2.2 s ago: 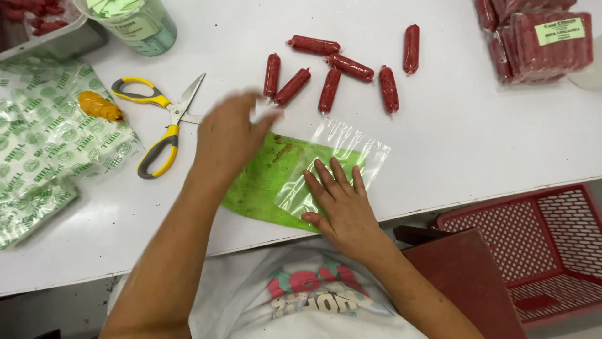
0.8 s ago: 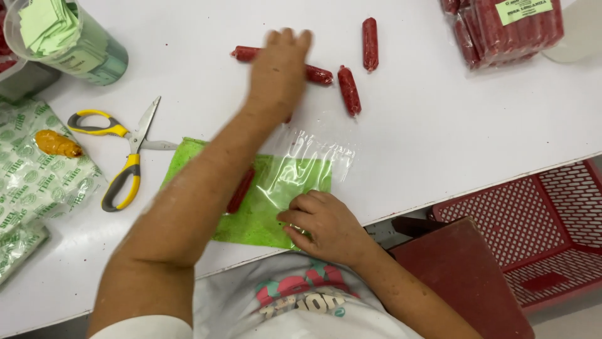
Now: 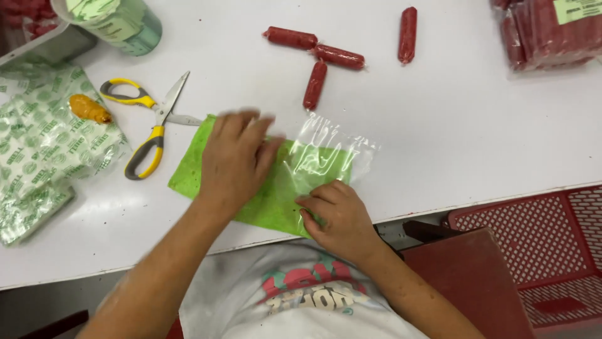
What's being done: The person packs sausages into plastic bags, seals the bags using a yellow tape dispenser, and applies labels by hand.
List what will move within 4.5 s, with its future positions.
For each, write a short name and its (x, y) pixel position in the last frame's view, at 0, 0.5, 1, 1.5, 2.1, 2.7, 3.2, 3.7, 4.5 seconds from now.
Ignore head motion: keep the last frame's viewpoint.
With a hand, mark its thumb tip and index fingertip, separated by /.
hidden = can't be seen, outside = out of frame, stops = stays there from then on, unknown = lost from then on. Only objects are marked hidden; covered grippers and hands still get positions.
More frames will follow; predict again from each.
clear plastic bag: (327, 160) (335, 167) (331, 169) (300, 173) (319, 162) (283, 179) (283, 175) (287, 171) (276, 181)
pair of red sausages: (254, 169) (254, 169) (233, 155) (277, 221) (262, 197) hidden hidden hidden hidden
red sausage: (315, 85) (241, 112) (224, 130) hidden hidden hidden hidden hidden hidden
left hand: (281, 135)/(274, 115) (249, 114)/(249, 98) (230, 164)/(234, 131) (286, 242)/(290, 201) (291, 204)/(278, 166) (272, 227)/(283, 174) (290, 201)/(294, 177) (289, 204)/(296, 178) (188, 244)/(199, 206)
right hand: (300, 211)/(298, 205) (314, 204)/(297, 203) (315, 217)/(297, 203) (304, 221)/(283, 184) (280, 212)/(249, 176) (250, 227)/(221, 196) (321, 157)/(315, 143) (308, 163)/(309, 145) (392, 33)/outside

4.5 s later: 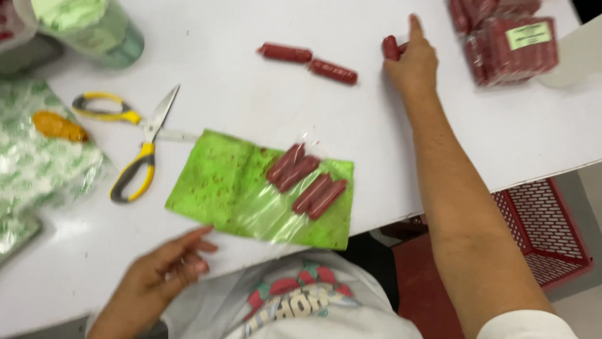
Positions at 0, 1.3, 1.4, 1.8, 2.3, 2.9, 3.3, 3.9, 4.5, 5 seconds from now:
clear plastic bag: (290, 193) (298, 196) (295, 193) (306, 183) (300, 189) (292, 196) (296, 196) (292, 204) (267, 219) (284, 210)
red sausage: (392, 48) (295, 191) (294, 189) hidden hidden hidden hidden hidden hidden hidden
left hand: (205, 267)/(211, 226) (275, 227)/(270, 215) (268, 226)/(265, 219) (294, 226)/(286, 224) (283, 237)/(275, 239) (278, 245)/(269, 242) (313, 210)/(295, 197) (263, 212)/(271, 202) (249, 244)/(189, 190) (275, 235)/(240, 165)
right hand: (382, 51)/(416, 18) (361, 151)/(326, 124) (352, 147)/(318, 128) (359, 158)/(350, 105) (295, 198)/(284, 177) (292, 209)/(281, 189) (305, 251)/(303, 245) (311, 203)/(304, 188) (275, 250)/(266, 198) (281, 240)/(279, 187)

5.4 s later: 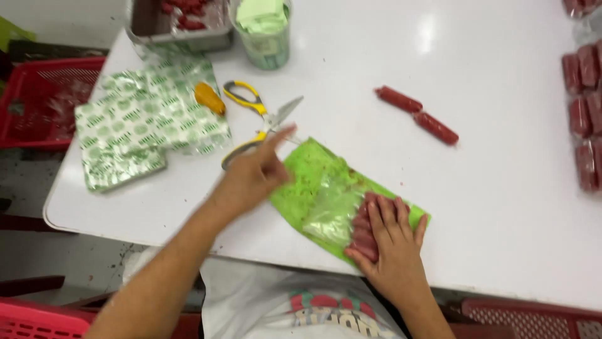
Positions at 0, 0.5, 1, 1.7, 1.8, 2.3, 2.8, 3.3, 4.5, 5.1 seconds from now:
clear plastic bag: (350, 217) (356, 223) (352, 218) (360, 223) (359, 223) (362, 225) (360, 225) (366, 244) (368, 222) outside
light green paper label: hidden (263, 3) (302, 87) (366, 221) (369, 226) (395, 230) (399, 241) hidden (389, 236) outside
left hand: (286, 172)/(291, 122) (253, 19)/(251, 25) (247, 107)/(248, 105) (359, 217)/(348, 212) (364, 221)/(352, 216) (336, 205)/(344, 216) (326, 241)/(325, 236) (350, 245)/(359, 236) (357, 239)/(354, 195) (349, 237)/(361, 216)
right hand: (347, 254)/(371, 203) (355, 251)/(372, 207) (357, 256)/(383, 199) (370, 262)/(396, 196) (370, 263)/(397, 197) (391, 229)/(386, 195) (365, 196)/(365, 195) (425, 248)/(419, 248) (400, 235)/(454, 196) outside

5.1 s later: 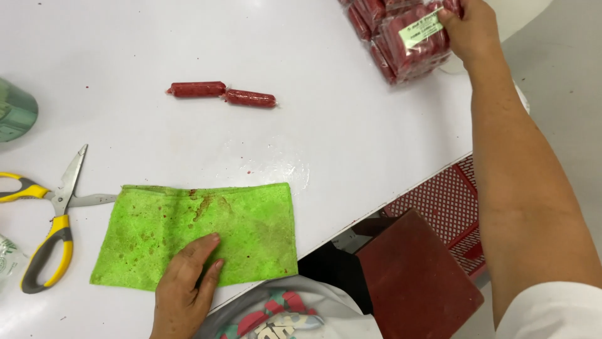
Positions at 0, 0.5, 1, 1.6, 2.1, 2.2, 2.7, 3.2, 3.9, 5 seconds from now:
clear plastic bag: (421, 36) (408, 25) (411, 29) (415, 34) stops
clear plastic bag: hidden hidden hidden hidden outside outside outside (286, 231) (329, 211) (327, 168)
pair of red sausages: (224, 93) (224, 93) (224, 93) (224, 93) (224, 93) (224, 93) (224, 93) (224, 93) (207, 92) (153, 84)
left hand: (218, 266)/(216, 239) (213, 263)/(215, 243) (124, 293)/(112, 283) outside outside outside outside (277, 226)/(250, 239) (228, 109)/(212, 99) (157, 101)/(139, 82)
right hand: (444, 11)/(444, 10) (386, 39)/(394, 10) (300, 171)/(294, 162) outside (7, 324)/outside outside outside (305, 220)/(323, 171) (292, 248)/(294, 214) (317, 203)/(316, 201)

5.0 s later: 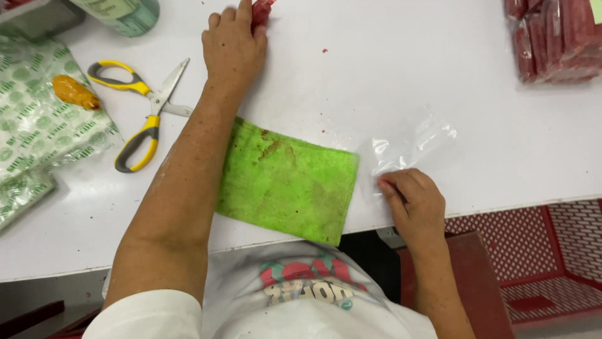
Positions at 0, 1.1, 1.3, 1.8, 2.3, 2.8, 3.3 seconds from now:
clear plastic bag: (409, 151) (377, 184) (374, 190) (338, 190) (226, 197) (139, 260) (58, 141)
pair of red sausages: (260, 13) (367, 235) (344, 221) (312, 205) (259, 221) (185, 242) (44, 130)
green cloth: (277, 184) (277, 184) (277, 184) (277, 184) (277, 184) (277, 184) (260, 176)
left hand: (260, 31)/(249, 7) (341, 249)/(368, 214) (339, 243)/(347, 204) (322, 227)/(322, 196) (244, 202)/(238, 173) (158, 230)/(161, 216) (156, 166)/(136, 140)
right hand: (383, 184)/(382, 182) (357, 217)/(362, 177) (368, 232)/(361, 185) (310, 233)/(280, 194) (270, 213)/(195, 164) (271, 254)/(263, 196) (319, 190)/(339, 161)

